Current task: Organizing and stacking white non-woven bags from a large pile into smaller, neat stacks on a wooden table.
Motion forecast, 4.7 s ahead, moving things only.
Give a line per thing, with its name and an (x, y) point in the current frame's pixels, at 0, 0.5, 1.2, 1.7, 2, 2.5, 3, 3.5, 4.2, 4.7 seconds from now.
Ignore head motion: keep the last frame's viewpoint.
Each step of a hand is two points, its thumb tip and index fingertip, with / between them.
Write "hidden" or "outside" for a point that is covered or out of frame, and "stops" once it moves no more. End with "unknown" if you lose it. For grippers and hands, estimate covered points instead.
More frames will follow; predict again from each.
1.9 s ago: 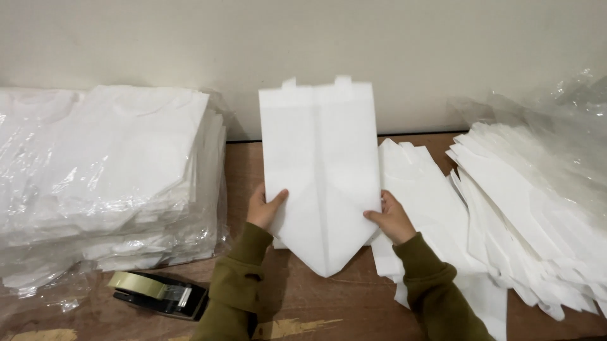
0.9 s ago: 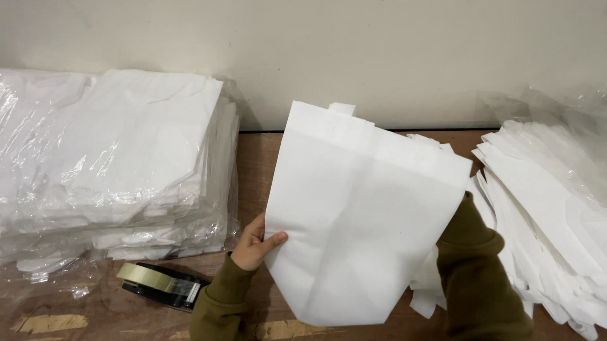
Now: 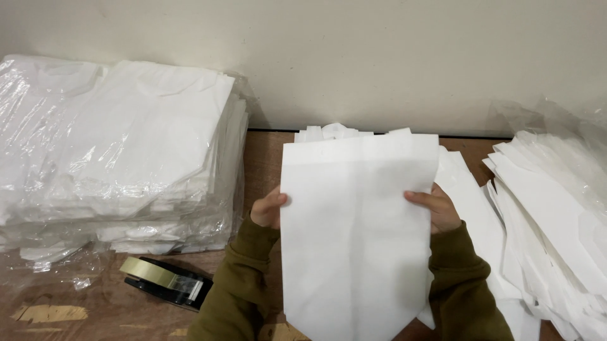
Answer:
white non-woven bag: (357, 242) (339, 198) (338, 194) (336, 194) (337, 189) stops
white non-woven bag: (471, 213) (471, 213) (471, 213) (471, 213) (471, 213) (471, 213) (471, 213) (448, 209) (457, 223) (459, 258)
left hand: (289, 197)/(314, 174) (310, 149)/(300, 142) (310, 164)/(294, 144) (313, 171)/(305, 160) (317, 166)/(307, 152) (414, 220)/(388, 217) (420, 240)/(401, 229) (425, 234)/(395, 203) (437, 235)/(424, 218) (405, 258)/(397, 232)
right hand: (405, 191)/(396, 177) (363, 154)/(368, 152) (363, 157)/(370, 145) (366, 169)/(363, 157) (380, 161)/(379, 148) (476, 210)/(483, 204) (474, 218)/(498, 219) (473, 220)/(499, 220) (497, 225)/(513, 230) (500, 272)/(515, 270)

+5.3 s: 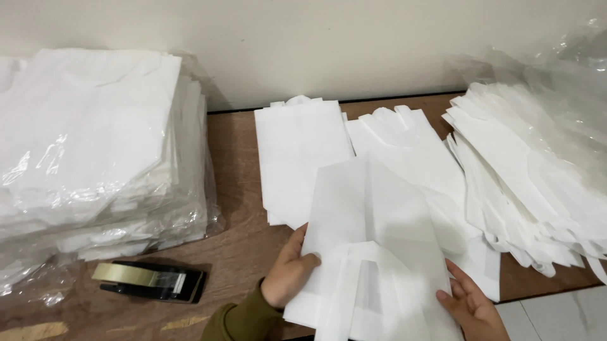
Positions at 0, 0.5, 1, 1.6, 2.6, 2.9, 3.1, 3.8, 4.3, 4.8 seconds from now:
white non-woven bag: (372, 254) (319, 136) (305, 163) (307, 165) (304, 163) stops
left hand: (316, 257)/(315, 222) (266, 161)/(255, 132) (269, 191)/(262, 178) (275, 191)/(259, 183) (273, 189)/(257, 181) (273, 183)/(252, 175) (290, 195)/(276, 187) (297, 200)/(280, 192) (384, 194)/(367, 201) (404, 200)/(382, 192)
right hand: (440, 294)/(443, 262) (389, 162)/(392, 145) (340, 191)/(355, 179) (340, 186)/(356, 181) (334, 196)/(345, 179) (337, 189)/(346, 173) (335, 198)/(339, 193) (338, 200)/(341, 195) (445, 173)/(439, 171) (449, 175)/(464, 169)

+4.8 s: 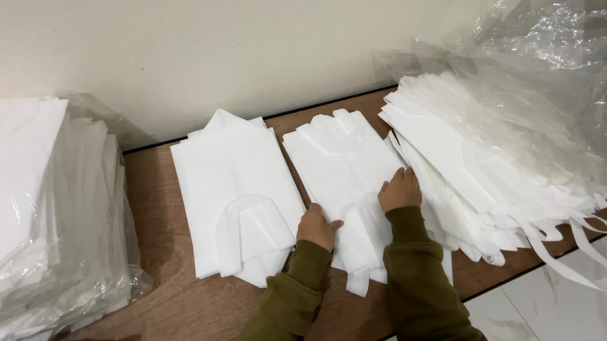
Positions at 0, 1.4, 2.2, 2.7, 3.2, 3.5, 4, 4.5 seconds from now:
white non-woven bag: (349, 185) (351, 163) (252, 107) (240, 205) (240, 206) (239, 202) (235, 203) (239, 195)
left hand: (341, 221)/(320, 215) (311, 198)/(311, 185) (160, 159)/(147, 138) (191, 229)/(174, 222) (196, 244)/(179, 232) (203, 247)/(181, 229) stops
right hand: (388, 182)/(403, 172) (377, 172)/(397, 167) (317, 134)/(334, 106) (277, 208)/(289, 192) (284, 215)/(289, 196) (283, 218)/(287, 195) (278, 219)/(274, 199) (275, 227)/(272, 218)

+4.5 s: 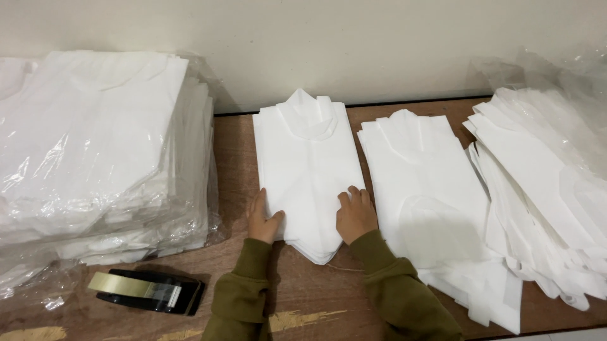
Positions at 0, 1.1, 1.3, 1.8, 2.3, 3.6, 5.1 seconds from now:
white non-woven bag: (422, 188) (422, 188) (422, 188) (426, 189) (438, 199) (309, 193) (306, 166)
left hand: (280, 211)/(262, 189) (396, 217)/(385, 221) (399, 219)/(385, 215) (405, 217)/(395, 211) (410, 222)/(393, 201) (316, 203)/(319, 179) (265, 197)/(259, 187)
right hand: (343, 209)/(341, 200) (463, 194)/(470, 195) (461, 195)/(472, 195) (458, 195)/(480, 192) (474, 185)/(481, 188) (402, 226)/(380, 216) (347, 196)/(363, 187)

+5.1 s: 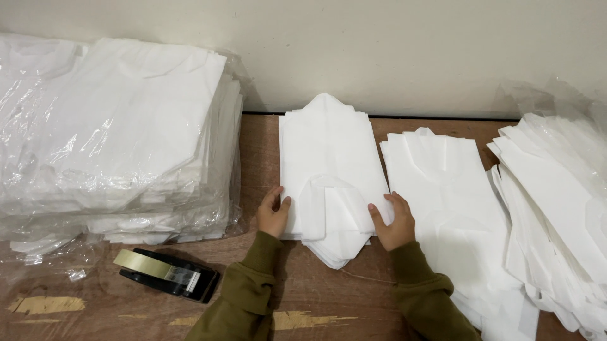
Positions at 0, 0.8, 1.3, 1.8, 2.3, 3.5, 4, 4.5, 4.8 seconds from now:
white non-woven bag: (330, 172) (328, 170) (328, 172) (345, 178) stops
white non-woven bag: (446, 204) (446, 204) (446, 204) (446, 204) (446, 204) (452, 210) (465, 207) (474, 191) (505, 144)
left hand: (288, 198)/(282, 188) (306, 204)/(291, 195) (306, 210)/(291, 196) (307, 209)/(292, 196) (326, 199)/(321, 197) (423, 234)/(412, 216) (440, 240)/(424, 222) (439, 229)/(424, 206) (441, 195)/(431, 171)
right hand: (370, 205)/(386, 199) (362, 213)/(374, 201) (358, 216)/(371, 203) (359, 216)/(371, 204) (456, 208)/(453, 205) (488, 219)/(504, 227) (516, 217)/(521, 215) (531, 199)/(534, 197) (568, 175)/(575, 174)

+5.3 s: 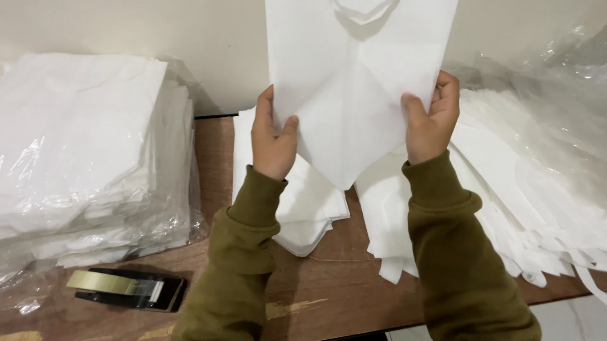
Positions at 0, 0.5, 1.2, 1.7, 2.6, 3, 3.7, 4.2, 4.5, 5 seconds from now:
white non-woven bag: (353, 71) (282, 164) (287, 170) stops
white non-woven bag: (387, 204) (387, 204) (387, 204) (387, 204) (387, 204) (387, 204) (387, 204) (387, 204) (428, 177) (429, 179)
left hand: (293, 116)/(277, 84) (249, 191)/(234, 174) (246, 195)/(238, 186) (257, 200)/(241, 183) (261, 205)/(245, 189) (262, 205)/(247, 188) (368, 222)/(363, 212) (387, 215)/(363, 195) (400, 215)/(378, 195) (399, 226)/(398, 197)
right hand: (408, 92)/(426, 76) (319, 172)/(331, 152) (325, 184)/(338, 174) (329, 197)/(336, 172) (328, 200)/(326, 183) (329, 201)/(327, 183) (437, 190)/(431, 179) (445, 199)/(452, 187) stops

